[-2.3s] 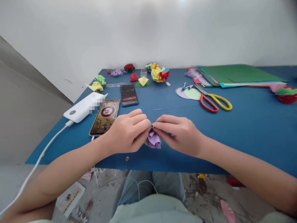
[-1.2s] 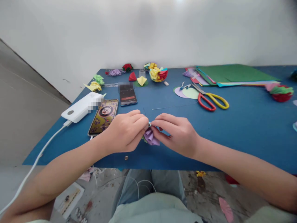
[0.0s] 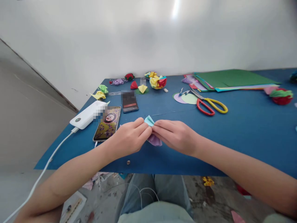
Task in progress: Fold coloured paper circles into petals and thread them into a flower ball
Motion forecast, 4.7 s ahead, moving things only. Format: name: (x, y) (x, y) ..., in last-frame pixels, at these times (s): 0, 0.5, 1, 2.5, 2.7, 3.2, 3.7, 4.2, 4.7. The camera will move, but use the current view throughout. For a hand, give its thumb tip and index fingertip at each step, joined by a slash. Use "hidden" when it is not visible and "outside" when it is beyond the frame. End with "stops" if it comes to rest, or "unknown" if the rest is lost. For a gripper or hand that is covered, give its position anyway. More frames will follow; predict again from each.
purple, teal and green paper petal cluster: (152, 131) (152, 133) (152, 132) (150, 130) (152, 131) (151, 131) (151, 129) (150, 127) (145, 125)
left hand: (147, 135)/(146, 135) (150, 133)/(142, 138) (147, 134)/(144, 137) (148, 133)/(145, 137) (147, 136)/(147, 136) (147, 135)/(145, 136) (147, 134)/(146, 135) (143, 126)/(139, 116) (150, 126)/(151, 116)
right hand: (156, 134)/(155, 134) (155, 135)/(156, 134) (155, 135)/(156, 134) (152, 137)/(154, 134) (157, 135)/(154, 135) (155, 136)/(155, 137) (155, 135)/(155, 135) (156, 134)/(152, 130) (158, 135)/(149, 127)

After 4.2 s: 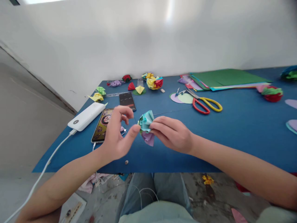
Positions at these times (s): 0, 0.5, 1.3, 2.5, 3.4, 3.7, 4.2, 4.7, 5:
purple, teal and green paper petal cluster: (147, 127) (142, 124) (144, 128) (148, 140) (148, 138) (149, 141) stops
left hand: (139, 125)/(135, 116) (147, 126)/(148, 116) (149, 136)/(149, 121) (145, 134)/(148, 134) (144, 131)/(145, 134) (145, 134)/(146, 136) (145, 135)/(146, 137) (147, 137)/(147, 139) (147, 137)/(147, 139)
right hand: (153, 134)/(149, 129) (155, 134)/(146, 126) (152, 131)/(150, 125) (150, 139)/(152, 136) (153, 131)/(150, 132) (152, 135)/(148, 135) (153, 133)/(150, 132) (154, 134)/(150, 132) (155, 134)/(152, 134)

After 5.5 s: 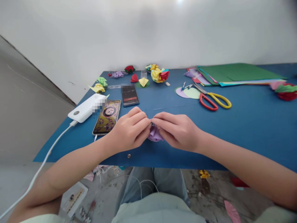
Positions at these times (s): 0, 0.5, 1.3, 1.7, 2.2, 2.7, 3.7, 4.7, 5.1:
purple, teal and green paper petal cluster: (155, 132) (155, 135) (155, 137) (154, 137) (153, 128) (154, 125) (153, 121) (148, 113) (146, 116)
left hand: (149, 128)/(148, 130) (149, 129)/(146, 133) (151, 131)/(146, 134) (152, 136)/(147, 135) (149, 130)/(146, 131) (152, 132)/(148, 130) (150, 118)/(155, 112) (141, 106)/(146, 101) (140, 104)/(144, 102)
right hand: (161, 129)/(151, 125) (159, 130)/(152, 128) (157, 130)/(154, 131) (155, 131)/(154, 136) (156, 126)/(155, 130) (157, 126)/(155, 131) (161, 121)/(157, 121) (161, 123)/(157, 119) (166, 115)/(158, 114)

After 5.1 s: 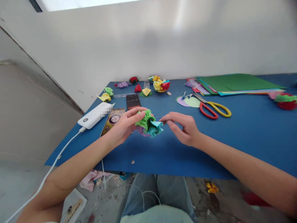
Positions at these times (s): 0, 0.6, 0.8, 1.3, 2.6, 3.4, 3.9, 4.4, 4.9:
purple, teal and green paper petal cluster: (149, 123) (151, 133) (152, 132) (151, 135) (157, 138) (158, 142) (158, 145) (157, 141) (156, 135)
left hand: (145, 113)/(148, 111) (154, 126)/(155, 125) (154, 123)/(157, 123) (156, 133)/(158, 127) (153, 132)/(156, 133) (153, 134)/(154, 136) (152, 138)/(148, 143) (153, 135)/(150, 140) (153, 135)/(150, 138)
right hand: (168, 123)/(161, 122) (161, 133)/(154, 126) (161, 133)/(156, 130) (159, 134)/(156, 132) (161, 133)/(160, 133) (161, 136)/(156, 137) (159, 137)/(158, 143) (159, 137)/(159, 139) (160, 136)/(157, 132)

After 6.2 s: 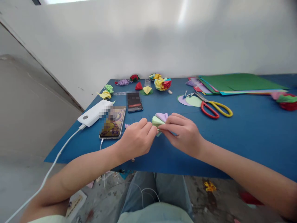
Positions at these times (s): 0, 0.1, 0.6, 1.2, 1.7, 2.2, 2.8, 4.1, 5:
purple, teal and green paper petal cluster: (159, 123) (159, 123) (159, 120) (160, 119) (157, 118) (154, 117) (150, 117) (152, 124) (150, 128)
left hand: (156, 135)/(150, 137) (156, 134)/(150, 137) (119, 96)/(126, 92) (120, 95)/(115, 89) (152, 123)/(157, 110) (146, 110)/(151, 106) (145, 111)/(150, 109) (152, 122)/(153, 114) (152, 122)/(154, 119)
right hand: (162, 128)/(159, 132) (163, 127)/(159, 131) (162, 125)/(160, 125) (164, 124)/(161, 123) (168, 120)/(165, 117) (164, 124)/(163, 123) (162, 131)/(154, 128) (166, 124)/(157, 124) (149, 90)/(152, 90)

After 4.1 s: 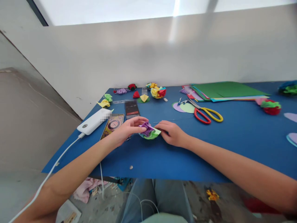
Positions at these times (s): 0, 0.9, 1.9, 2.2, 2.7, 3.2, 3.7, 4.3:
purple, teal and green paper petal cluster: (149, 131) (147, 135) (143, 141) (144, 141) (145, 139) stops
yellow folded paper petal: (144, 98) (142, 98) (154, 118) (151, 132) (151, 131) (151, 133) (151, 131) (151, 129)
left hand: (148, 129)/(150, 122) (149, 129)/(151, 126) (140, 132)/(149, 133) (142, 130)/(149, 132) (149, 128)/(150, 131) (148, 127)/(149, 131) (149, 130)/(151, 131) (149, 132)/(152, 131)
right hand: (162, 131)/(154, 131) (145, 98)/(149, 98) (164, 121)/(162, 121) (162, 140)/(159, 137) (160, 139)/(158, 137) (160, 141)/(160, 141) (160, 139)/(161, 141) (161, 139)/(160, 138)

